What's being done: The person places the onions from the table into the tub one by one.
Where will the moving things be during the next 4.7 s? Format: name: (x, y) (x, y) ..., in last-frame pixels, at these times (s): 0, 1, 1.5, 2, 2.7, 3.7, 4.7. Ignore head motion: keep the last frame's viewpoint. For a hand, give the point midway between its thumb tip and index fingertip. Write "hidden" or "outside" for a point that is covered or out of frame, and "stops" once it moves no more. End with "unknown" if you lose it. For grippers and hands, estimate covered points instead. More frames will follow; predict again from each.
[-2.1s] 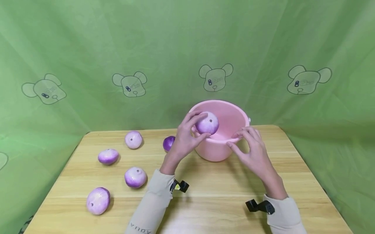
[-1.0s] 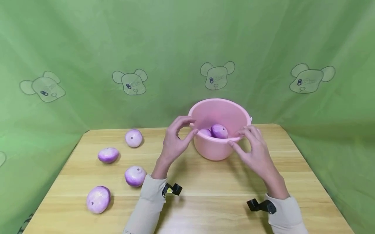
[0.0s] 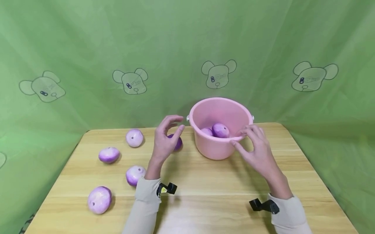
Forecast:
left hand: (192, 122) (187, 124) (187, 127) (187, 129) (189, 134) (189, 138) (189, 141)

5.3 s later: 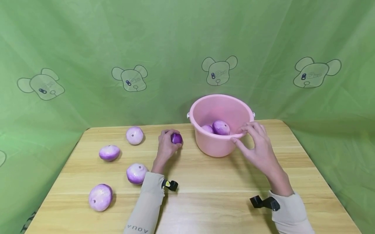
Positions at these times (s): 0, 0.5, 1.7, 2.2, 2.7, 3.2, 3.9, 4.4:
dark purple onion: (176, 138) (175, 137) (170, 129) (169, 127) (169, 126) (170, 124) (171, 122) (172, 121)
left hand: (189, 139) (189, 137) (184, 128) (183, 126) (183, 124) (184, 123) stops

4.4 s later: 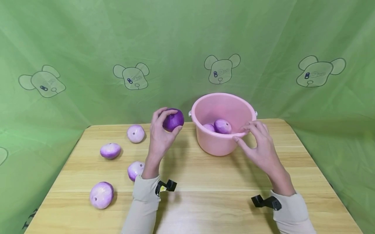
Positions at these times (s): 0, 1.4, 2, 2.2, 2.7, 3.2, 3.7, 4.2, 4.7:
dark purple onion: (173, 120) (176, 118) (177, 118) (177, 118) (181, 118) (183, 118) (187, 118) (192, 118) (192, 118)
left hand: (188, 120) (190, 118) (192, 119) (192, 119) (194, 118) (196, 118) (200, 119) (204, 119) (205, 118)

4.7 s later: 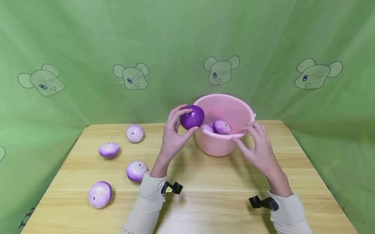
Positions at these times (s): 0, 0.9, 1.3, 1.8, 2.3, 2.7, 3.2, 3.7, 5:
dark purple onion: (192, 118) (199, 116) (203, 114) (207, 115) (211, 117) (211, 123) hidden hidden hidden
left hand: (204, 119) (211, 116) (216, 114) (220, 115) (224, 117) (222, 118) (218, 121) (212, 129) (186, 141)

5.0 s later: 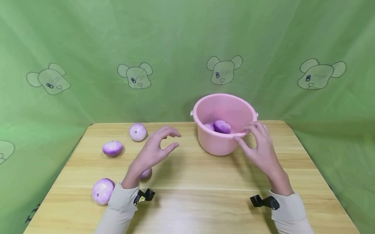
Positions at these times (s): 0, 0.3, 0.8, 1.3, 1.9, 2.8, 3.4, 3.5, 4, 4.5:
left hand: (189, 140) (184, 144) (175, 147) (167, 149) (162, 152) (159, 160) (158, 165) (158, 165) (156, 169) (157, 166)

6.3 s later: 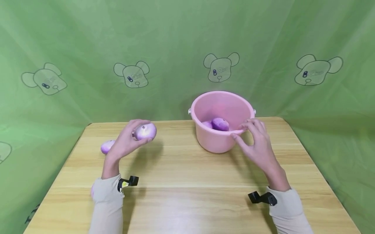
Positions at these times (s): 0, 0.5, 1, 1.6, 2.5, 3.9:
pale purple and white onion: (145, 132) (150, 124) (155, 121) (152, 115) (154, 112) (168, 114)
left hand: (160, 132) (164, 124) (168, 121) (166, 115) (166, 112) (181, 115)

